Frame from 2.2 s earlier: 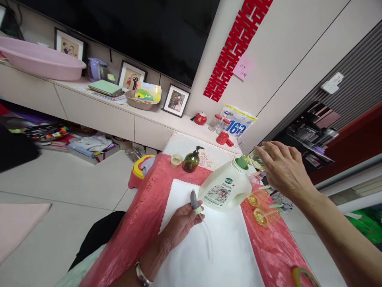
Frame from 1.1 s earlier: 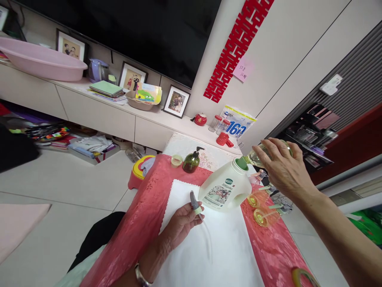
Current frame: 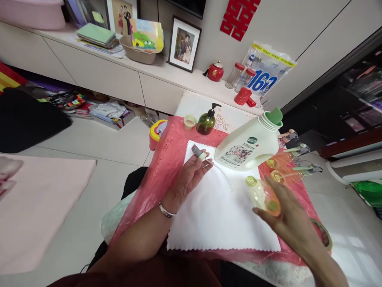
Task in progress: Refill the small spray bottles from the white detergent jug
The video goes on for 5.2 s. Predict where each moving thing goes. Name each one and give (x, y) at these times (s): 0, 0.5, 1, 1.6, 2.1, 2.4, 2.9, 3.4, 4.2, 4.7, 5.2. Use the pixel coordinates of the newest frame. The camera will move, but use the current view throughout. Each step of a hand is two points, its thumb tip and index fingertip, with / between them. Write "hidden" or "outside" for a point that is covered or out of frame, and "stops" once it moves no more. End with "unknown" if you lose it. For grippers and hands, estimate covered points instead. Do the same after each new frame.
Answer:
smooth yellow spray bottle body: (264, 197) (242, 204) (228, 190) (225, 190) (225, 190) (224, 190) (218, 192) (218, 197) (220, 188) (218, 194) (220, 186)
grey trigger spray head with tube: (199, 152) (201, 153) (211, 160) (210, 160) (210, 160) (210, 160) (207, 159) (207, 161) (208, 160) (208, 159) (203, 156)
left hand: (205, 158)/(204, 153) (206, 161)/(206, 154) (214, 170)/(216, 161) (214, 170)/(216, 162) (214, 171)/(217, 162) (214, 171)/(217, 163) (212, 167)/(216, 163) (210, 168)/(215, 166) (214, 166)/(214, 164) (210, 168)/(209, 171) (208, 164)/(206, 166)
right hand: (259, 201)/(266, 177) (239, 209)/(246, 187) (223, 195)/(233, 175) (220, 194)/(231, 176) (221, 193)/(232, 176) (219, 193)/(230, 177) (222, 190)/(223, 177) (227, 188)/(215, 183) (214, 190)/(225, 177) (233, 181)/(217, 182) (233, 185)/(223, 179)

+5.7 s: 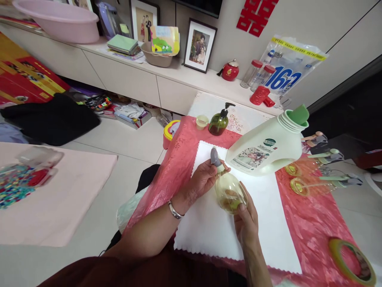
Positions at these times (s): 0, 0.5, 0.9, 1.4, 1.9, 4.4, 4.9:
smooth yellow spray bottle body: (229, 192) (221, 177) (211, 141) (213, 137) stops
grey trigger spray head with tube: (215, 159) (213, 148) (216, 122) (221, 119) stops
dimpled yellow spray bottle body: (306, 187) (306, 187) (306, 187) (306, 187) (306, 187) hidden (244, 216)
grey and green trigger spray head with tube: (352, 181) (352, 181) (352, 181) (352, 181) (352, 181) (238, 195) (241, 182)
left hand: (219, 169)/(221, 165) (223, 166)/(220, 153) (220, 135)/(218, 125) (220, 133)/(221, 122) (209, 142)/(208, 130) (257, 238)/(256, 216) (273, 218)/(253, 193)
right hand: (240, 204)/(241, 185) (245, 209)/(252, 195) (241, 213)/(244, 204) unknown

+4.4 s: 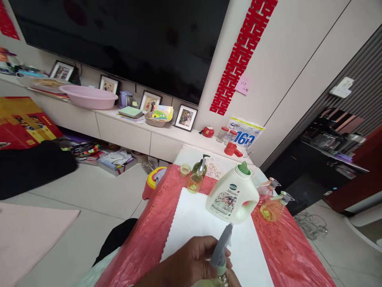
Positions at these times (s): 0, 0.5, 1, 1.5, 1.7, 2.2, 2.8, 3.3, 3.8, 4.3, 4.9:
dimpled yellow spray bottle body: hidden (226, 273) (250, 224) (273, 178) (266, 174) (263, 169) (261, 168) (259, 165) (262, 160) (264, 158) (251, 235)
grey and green trigger spray head with tube: (221, 249) (223, 230) (193, 188) (199, 202) (200, 203) (200, 203) (200, 203) (200, 203) (200, 202) (198, 202) (190, 194)
left hand: (226, 277)/(228, 258) (235, 250)/(224, 231) (195, 194)/(195, 189) (201, 208)/(201, 202) (202, 208)/(202, 203) (202, 207)/(202, 203) (201, 207)/(202, 203) (201, 207)/(202, 203) (201, 207)/(202, 203) (199, 207)/(200, 203) (192, 199)/(189, 199)

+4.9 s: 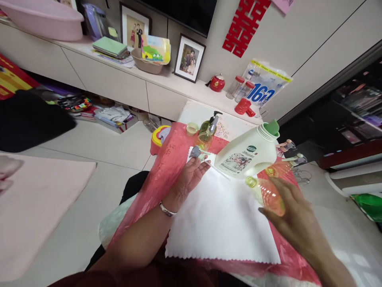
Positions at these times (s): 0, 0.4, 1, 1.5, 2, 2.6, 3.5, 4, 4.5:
dimpled yellow spray bottle body: (267, 195) (243, 196) (228, 192) (226, 192) (226, 194) (223, 197) (219, 198) stops
grey and green trigger spray head with tube: (198, 153) (200, 154) (210, 161) (213, 163) (213, 163) (214, 164) stops
left hand: (202, 159)/(199, 158) (204, 160)/(203, 159) (215, 171)/(215, 164) (216, 175)/(218, 167) (215, 175)/(218, 167) (215, 173)/(220, 169) stops
right hand: (266, 201)/(271, 178) (246, 204)/(249, 184) (225, 198)/(235, 178) (222, 198)/(234, 178) (222, 199)/(231, 182) (224, 199)/(229, 185) (220, 199)/(225, 185) stops

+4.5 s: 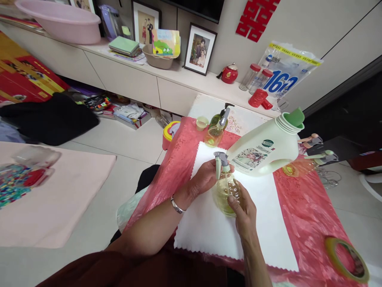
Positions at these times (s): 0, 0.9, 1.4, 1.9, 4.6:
dimpled yellow spray bottle body: (226, 195) (223, 195) (221, 195) (224, 192) (213, 150)
grey and green trigger spray head with tube: (222, 161) (219, 157) (219, 156) (226, 155) (220, 134)
left hand: (226, 167)/(228, 164) (220, 166)/(226, 164) (219, 167)/(226, 166) (222, 165)/(230, 170) (218, 157)/(207, 139)
right hand: (230, 194)/(233, 180) (229, 196)/(228, 180) (228, 196)/(226, 180) (228, 195)/(231, 179) unknown

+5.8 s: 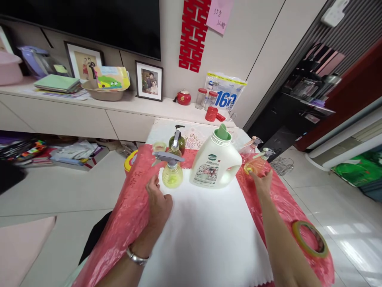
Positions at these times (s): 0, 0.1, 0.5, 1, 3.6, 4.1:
ribbed yellow spray bottle body: (255, 167) (255, 166) (260, 174) (235, 215) hidden hidden
grey and green trigger spray head with tube: (268, 153) (268, 153) (279, 166) (264, 194) hidden (163, 217)
left hand: (168, 196)/(157, 175) (166, 196)/(157, 175) (164, 194)/(157, 177) (161, 203)/(159, 189) unknown
right hand: (249, 169)/(268, 167) (248, 166)/(266, 163) (258, 167)/(264, 166) (241, 226)/(236, 191) unknown

